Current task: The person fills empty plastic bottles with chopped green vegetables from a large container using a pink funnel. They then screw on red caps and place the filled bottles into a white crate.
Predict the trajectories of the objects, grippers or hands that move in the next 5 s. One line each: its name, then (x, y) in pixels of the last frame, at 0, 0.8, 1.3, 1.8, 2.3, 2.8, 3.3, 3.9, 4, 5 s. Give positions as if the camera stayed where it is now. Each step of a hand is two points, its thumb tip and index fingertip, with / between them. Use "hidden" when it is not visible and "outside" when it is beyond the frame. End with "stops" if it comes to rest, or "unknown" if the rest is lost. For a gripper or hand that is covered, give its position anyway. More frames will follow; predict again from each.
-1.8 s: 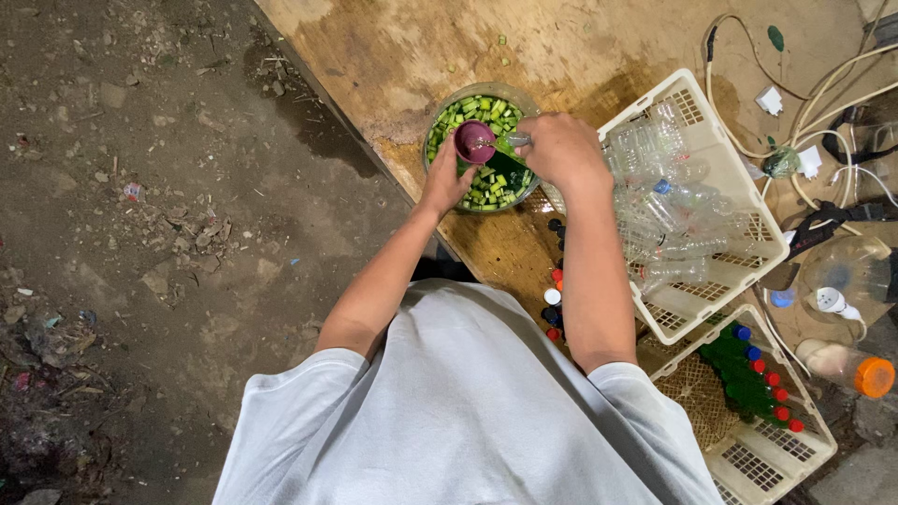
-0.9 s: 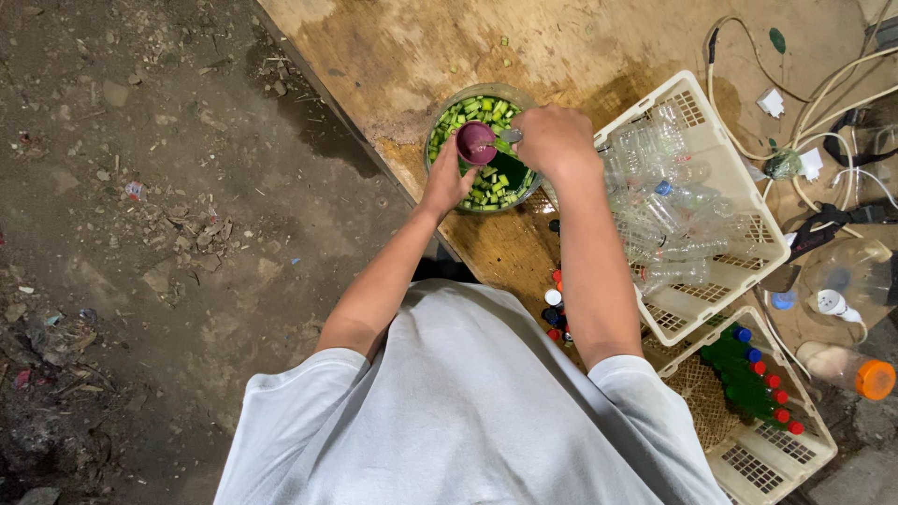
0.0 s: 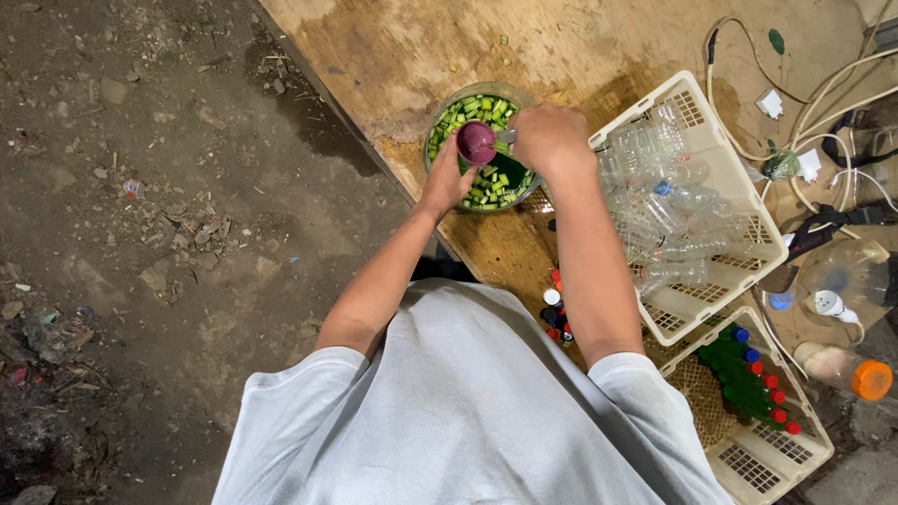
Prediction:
clear plastic scoop cup: (511, 137) (521, 139) (510, 164) (509, 163) (510, 158) (512, 162) (519, 153) (512, 148) stops
right hand: (526, 148)/(517, 139) (517, 141)/(519, 134) (524, 136)/(513, 148) (529, 141)/(500, 147) (526, 136)/(507, 146) (528, 139)/(504, 144) (543, 129)/(510, 137) (537, 129)/(508, 130) (538, 131)/(517, 132) (493, 167)/(520, 148)

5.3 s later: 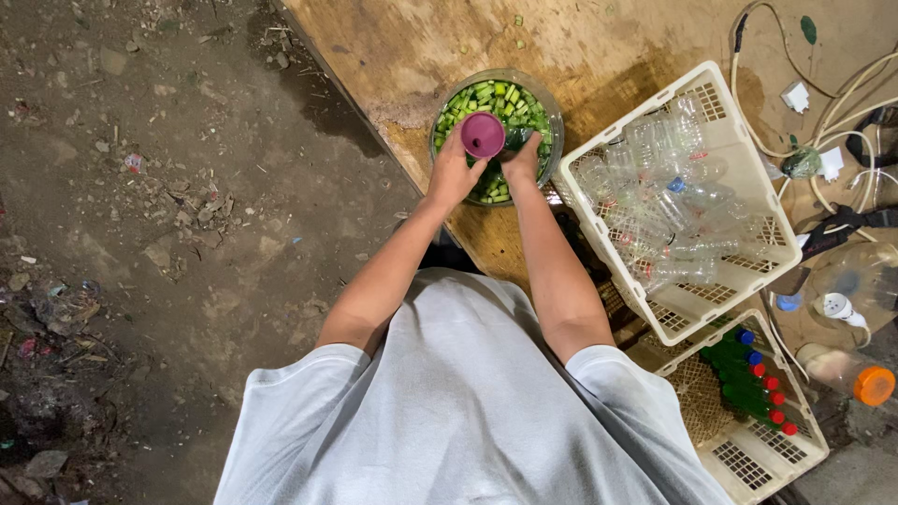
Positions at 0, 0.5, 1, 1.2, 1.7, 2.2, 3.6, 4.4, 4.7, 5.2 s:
clear plastic scoop cup: (518, 140) (518, 141) (518, 132) (523, 133) (534, 136) (538, 136) (526, 147) stops
right hand: (495, 152)/(532, 133) (528, 137)/(531, 133) (509, 156)/(526, 116) (501, 138)/(531, 118) (523, 129)/(535, 116) (534, 123)/(540, 122) (525, 145)/(536, 133) (526, 146)/(539, 138) (527, 146)/(539, 136) (513, 142)/(521, 133)

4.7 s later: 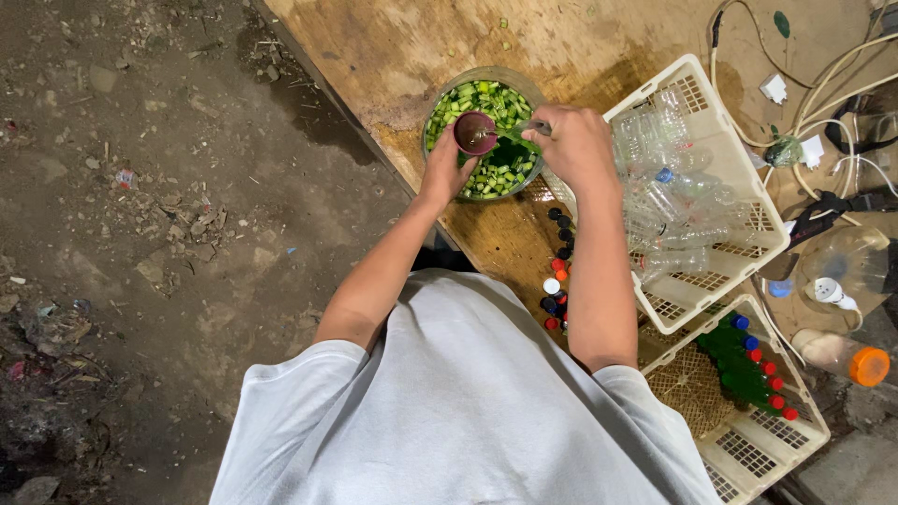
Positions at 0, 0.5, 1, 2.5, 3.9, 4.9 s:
pink funnel: (476, 133) (476, 135) (474, 135) (496, 130) (439, 121) (439, 121)
clear plastic scoop cup: (523, 135) (519, 139) (519, 137) hidden (468, 149) (468, 149)
plastic bottle of green liquid: (466, 156) (466, 156) (464, 158) (468, 147) (480, 147) (562, 279)
left hand: (476, 157)/(464, 119) (474, 157)/(458, 121) (475, 156)/(456, 123) (480, 155)/(467, 122) (495, 155)/(479, 120) (555, 291)/(579, 269)
right hand: (523, 134)/(534, 123) (508, 133)/(516, 124) (506, 138)/(520, 120) (508, 141)/(507, 138) (487, 160)/(491, 135) (550, 289)/(577, 276)

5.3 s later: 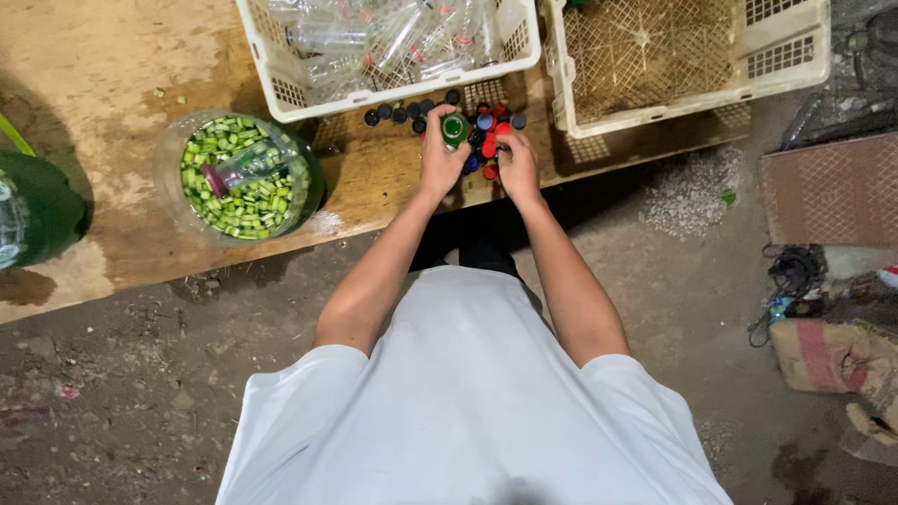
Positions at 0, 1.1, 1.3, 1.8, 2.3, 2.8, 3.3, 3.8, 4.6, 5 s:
plastic bottle of green liquid: (453, 132) (535, 110) (532, 109) (525, 118) (513, 120) (502, 118) (508, 120) (526, 112) (678, 88) (737, 77)
red bottle cap: hidden (544, 131) (542, 119) (535, 106) (528, 107) (515, 105) (528, 106) (539, 99) (694, 78) (746, 65)
left hand: (464, 143)/(453, 109) (530, 129)/(522, 97) (528, 128)/(518, 97) (517, 134)/(516, 95) (504, 133)/(513, 94) (496, 125)/(502, 85) (516, 145)/(515, 98) (526, 123)/(522, 96) (650, 92)/(639, 85) (684, 74)/(684, 61)
right hand: (503, 154)/(499, 139) (535, 151)/(541, 137) (528, 130)/(535, 125) (526, 108)/(526, 101) (514, 121)/(514, 98) (502, 123)/(513, 94) (504, 123)/(516, 101) (508, 95)/(536, 107) (649, 65)/(665, 82) (693, 72)/(719, 71)

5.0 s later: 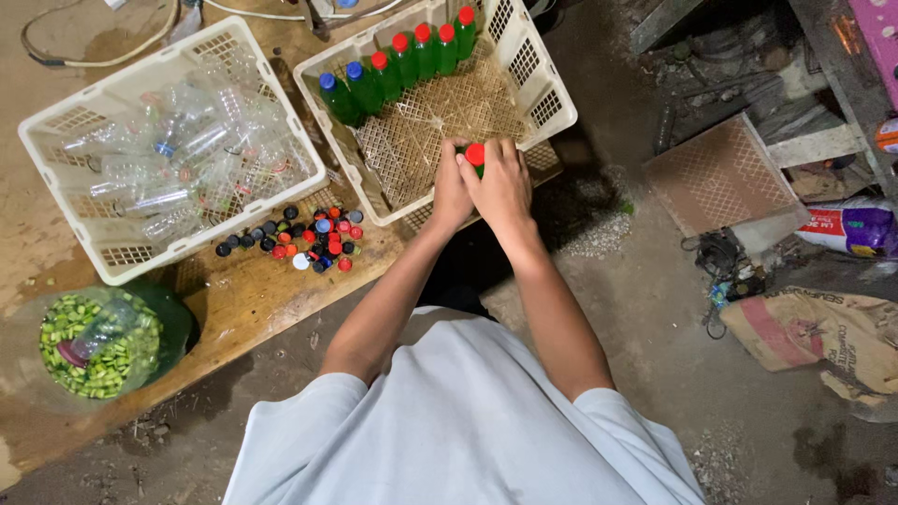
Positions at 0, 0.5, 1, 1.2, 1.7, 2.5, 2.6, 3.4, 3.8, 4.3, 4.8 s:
plastic bottle of green liquid: (476, 163) (518, 124) (525, 89) (528, 67) (530, 37) (535, 31) (534, 29) outside stops
red bottle cap: (476, 153) (530, 114) (535, 84) (537, 66) (540, 36) (540, 21) (539, 20) outside stops
left hand: (468, 154)/(468, 142) (506, 159)/(481, 121) (519, 127)/(506, 89) (523, 113)/(508, 72) (526, 82)/(504, 64) (535, 36)/(518, 37) (534, 33)/(520, 32) (522, 29)/(523, 25) (468, 61)/(467, 48) (366, 170)/(361, 152) (313, 246)/(305, 223)
right hand: (458, 159)/(487, 149) (515, 115)/(539, 112) (521, 91)/(545, 78) (524, 80)/(544, 67) (530, 51)/(546, 37) (532, 42)/(541, 31) (532, 42)/(541, 28) (524, 41)/(540, 1) (479, 71)/(474, 45) (385, 162)/(370, 143) (332, 232)/(313, 219)

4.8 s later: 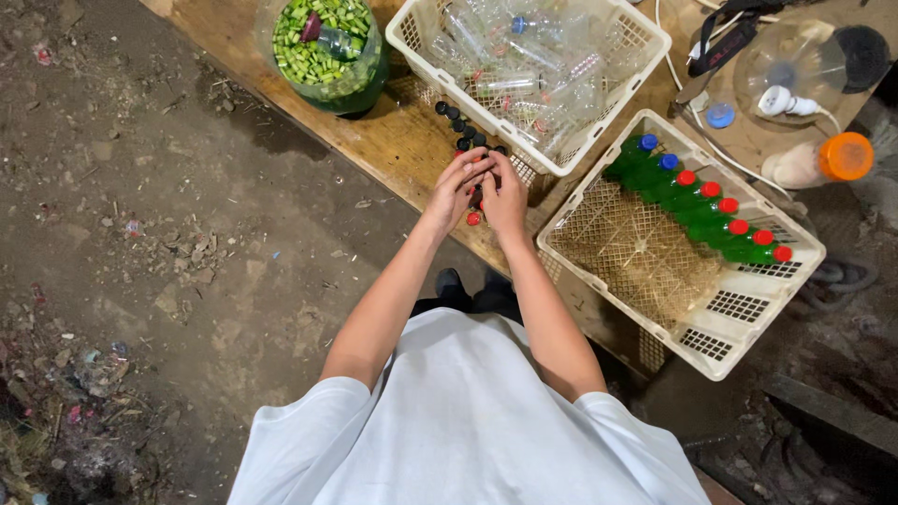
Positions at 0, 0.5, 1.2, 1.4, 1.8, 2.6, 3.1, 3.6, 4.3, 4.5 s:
pink funnel: (312, 29) (312, 29) (312, 29) (312, 29) (312, 29) (312, 29) (312, 29) (312, 29) outside outside
empty clear plastic bottle: hidden hidden (562, 96) (565, 94) (559, 89) (471, 61) (347, 71) (275, 47) (284, 21) (286, 21)
left hand: (469, 163)/(483, 146) (504, 119)/(516, 109) (552, 97)/(554, 82) (553, 108)/(556, 87) (560, 93)/(560, 75) (469, 81)/(461, 63) (358, 86)/(344, 70) (290, 54)/(264, 36) (294, 31)/(279, 6) (295, 34)/(278, 5)
right hand: (488, 174)/(492, 152) (527, 132)/(537, 113) (545, 111)/(578, 106) (544, 116)/(575, 107) (552, 113)/(567, 99) (499, 45)/(504, 33) (367, 47)/(365, 38) (352, 43)/(345, 35) (333, 24)/(324, 14) (340, 25)/(341, 16)

